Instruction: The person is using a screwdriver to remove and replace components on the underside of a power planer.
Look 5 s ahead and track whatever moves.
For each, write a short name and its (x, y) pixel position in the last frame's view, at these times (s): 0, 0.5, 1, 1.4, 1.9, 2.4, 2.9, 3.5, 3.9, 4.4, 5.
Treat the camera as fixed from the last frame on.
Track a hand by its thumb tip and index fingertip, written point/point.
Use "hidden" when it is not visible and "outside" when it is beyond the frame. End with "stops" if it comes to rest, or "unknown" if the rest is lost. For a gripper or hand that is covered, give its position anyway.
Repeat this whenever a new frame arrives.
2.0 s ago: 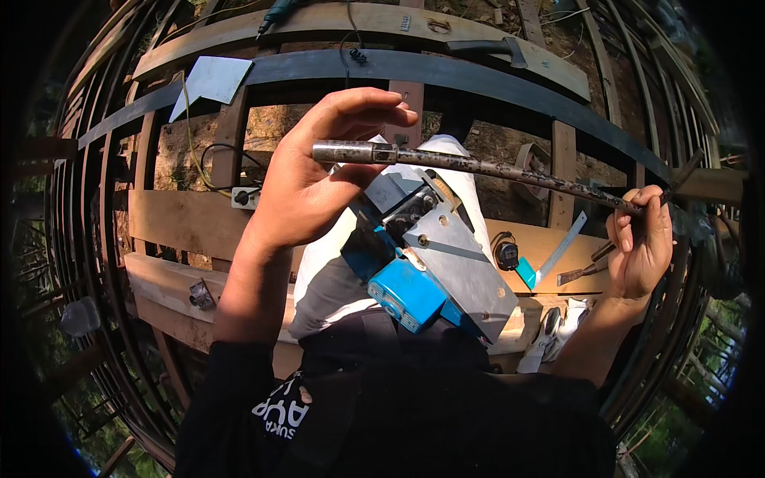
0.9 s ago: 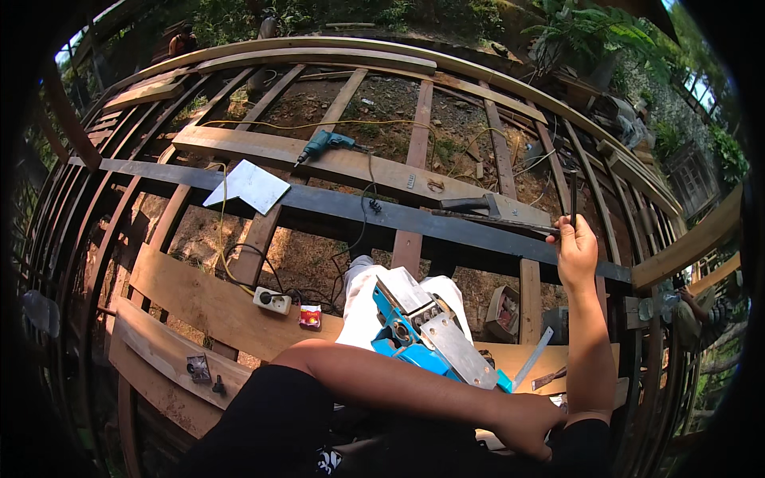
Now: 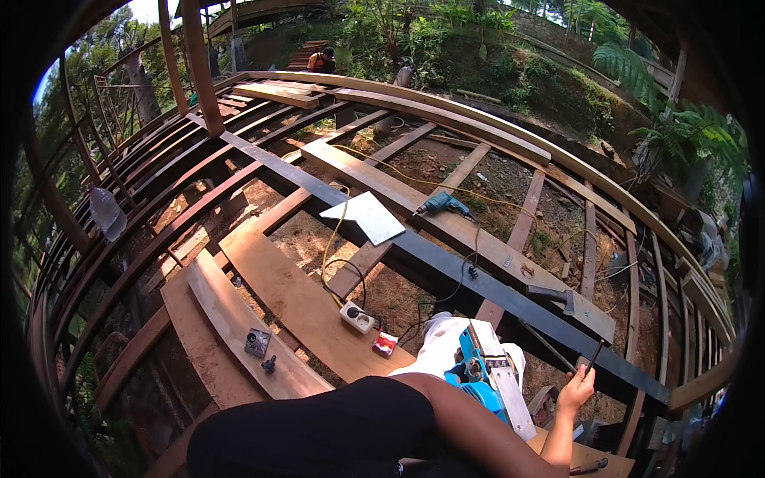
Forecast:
long metal T-handle socket wrench: (552, 350) (546, 358) (568, 367) (566, 391) (574, 376) (578, 343) (563, 340) (564, 337) (583, 342) (568, 350) (566, 350)
blue power planer: (488, 376) (488, 376) (488, 376) (497, 379) (501, 371) (503, 374) (497, 369) (494, 373) (496, 371) (492, 379) (491, 382)
left hand: outside outside (560, 399)/(590, 372) (479, 365)/(471, 318) (485, 371)/(483, 321) (489, 377)/(487, 325) (480, 340)/(469, 310) (476, 333)/(475, 322) (473, 362)/(482, 345) (472, 379)/(482, 368) (467, 381)/(481, 370)
right hand: (585, 365)/(579, 368) (585, 380)/(578, 384) (622, 388)/(614, 390) (645, 383)/(637, 389) (652, 334)/(648, 339) (633, 283)/(630, 284) (621, 271)/(622, 279) (630, 277)/(622, 288) (682, 280)/(673, 281) (641, 270)/(644, 262) (619, 278)/(626, 290)

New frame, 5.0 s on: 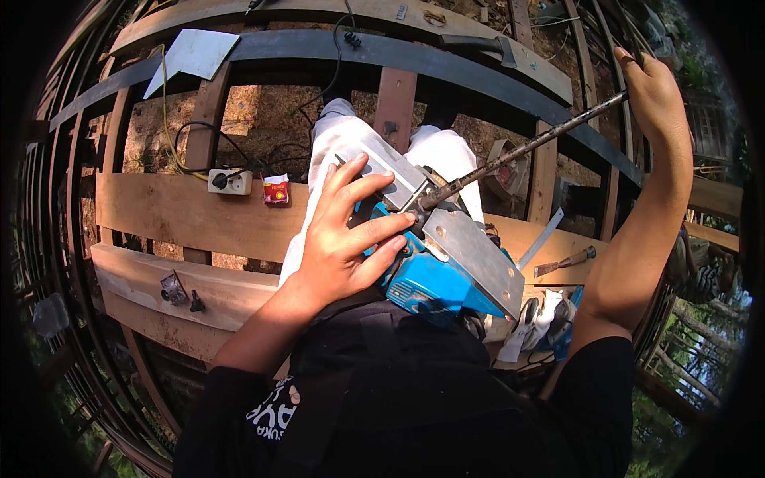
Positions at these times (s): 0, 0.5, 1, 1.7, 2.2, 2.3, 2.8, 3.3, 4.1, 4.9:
long metal T-handle socket wrench: (538, 141) (540, 155) (546, 149) (560, 158) (548, 157) (548, 163) (555, 181) (556, 197) (552, 185) (538, 167)
left hand: (391, 241)/(406, 220) (406, 211)/(376, 150) (392, 207)/(385, 165) (390, 251)/(399, 220) (381, 255)/(411, 231) (381, 253)/(409, 229) (383, 250)/(409, 224) (387, 249)/(399, 219) unknown
right hand: (618, 47)/(625, 67) (646, 57)/(642, 62) (684, 87)/(661, 105) (692, 85)/(681, 69) (668, 64)/(666, 50) (674, 74)/(668, 62) (694, 128)/(671, 140) (704, 132)/(689, 121) (687, 101)/(683, 87) (655, 78)/(662, 90)

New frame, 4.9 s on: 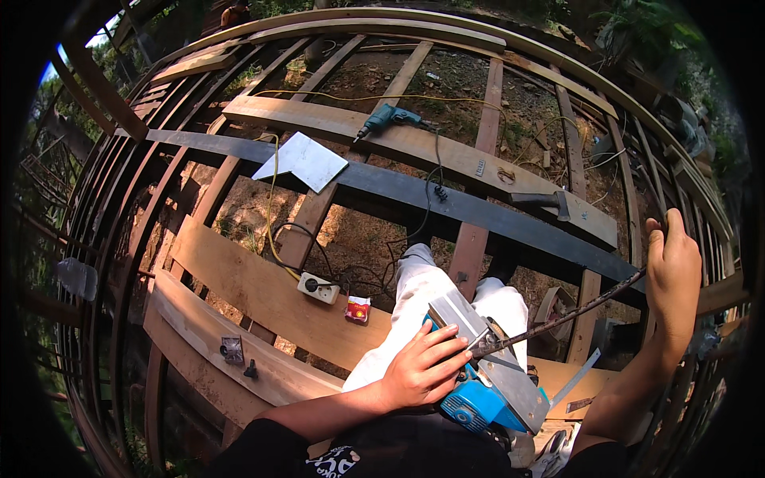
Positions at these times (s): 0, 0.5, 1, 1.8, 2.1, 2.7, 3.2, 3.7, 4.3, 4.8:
long metal T-handle socket wrench: (568, 317) (568, 311) (572, 318) (590, 285) (588, 298) (585, 296) (578, 316) (575, 331) (604, 331) (609, 331)
blue power planer: (484, 368) (484, 369) (485, 367) (469, 364) (478, 368) (484, 380) stops
left hand: (451, 376)/(470, 355) (455, 377)/(471, 355) (453, 373)/(471, 352) (460, 369)/(474, 346) (460, 372)/(479, 349) (527, 338)/(532, 311) (536, 350)/(531, 334) (462, 351)/(468, 335) (464, 354)/(472, 347) (463, 352)/(469, 343)
right hand: (659, 227)/(665, 234) (650, 221)/(657, 226) (655, 234)/(656, 235) (666, 215)/(663, 203) (678, 237)/(664, 244) (679, 240)/(671, 224) (629, 294)/(613, 287) (619, 311)/(611, 293) (662, 317)/(657, 298) (665, 317)/(659, 300)

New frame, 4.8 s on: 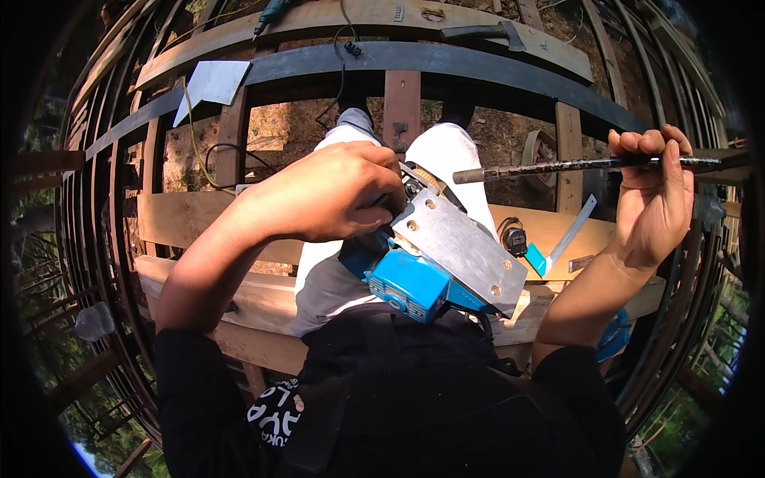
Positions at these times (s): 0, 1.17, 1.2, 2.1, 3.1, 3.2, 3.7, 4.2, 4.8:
long metal T-handle socket wrench: (592, 165) (557, 162) (551, 160) (539, 134) (533, 132) (533, 132) (538, 143) (600, 161) (595, 205)
left hand: (377, 217)/(383, 204) (394, 185)/(408, 172) (394, 180)/(408, 167) (446, 192)/(453, 169) (467, 187)/(462, 165) (460, 185)/(458, 161) (401, 203)/(417, 182) (402, 206)/(406, 189) (406, 205)/(413, 189)
right hand: (676, 152)/(661, 123) (641, 136)/(625, 110) (636, 130)/(619, 105) (593, 97)/(586, 64) (570, 93)/(554, 76) (569, 92)/(553, 77) (602, 101)/(578, 79) (682, 144)/(670, 113) (622, 153)/(613, 144)

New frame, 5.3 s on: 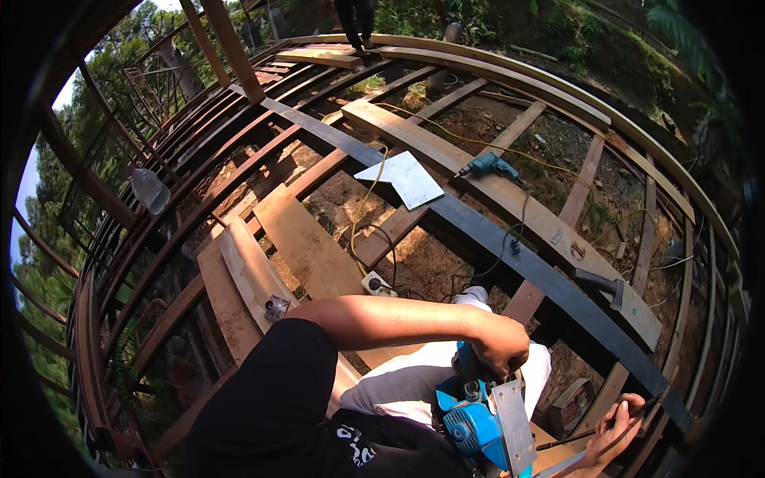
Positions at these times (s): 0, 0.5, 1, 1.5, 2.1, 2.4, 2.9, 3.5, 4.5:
long metal T-handle socket wrench: (617, 423) (610, 428) (597, 431) (597, 429) (591, 432) (590, 433) (593, 433) stops

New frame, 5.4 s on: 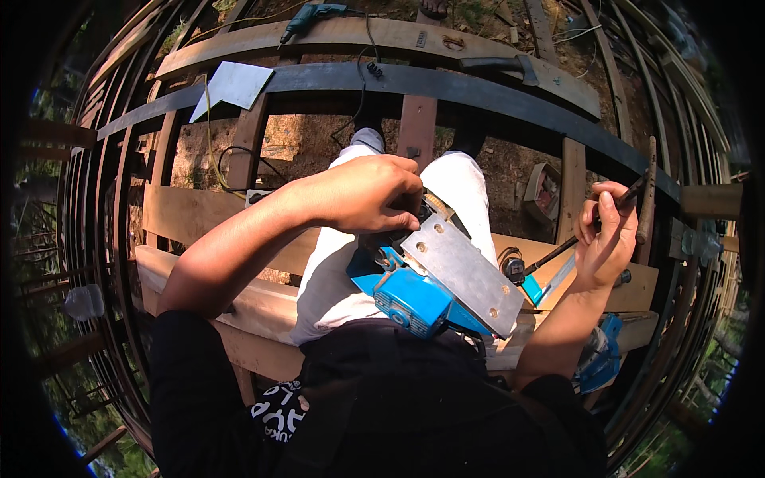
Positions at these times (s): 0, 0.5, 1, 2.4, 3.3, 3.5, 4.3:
right hand: (607, 192)/(598, 186) (605, 194)/(597, 187) (598, 198)/(590, 192) (588, 198)/(582, 193) (584, 190)/(578, 186) (585, 190)/(580, 186) (593, 192)/(587, 188)

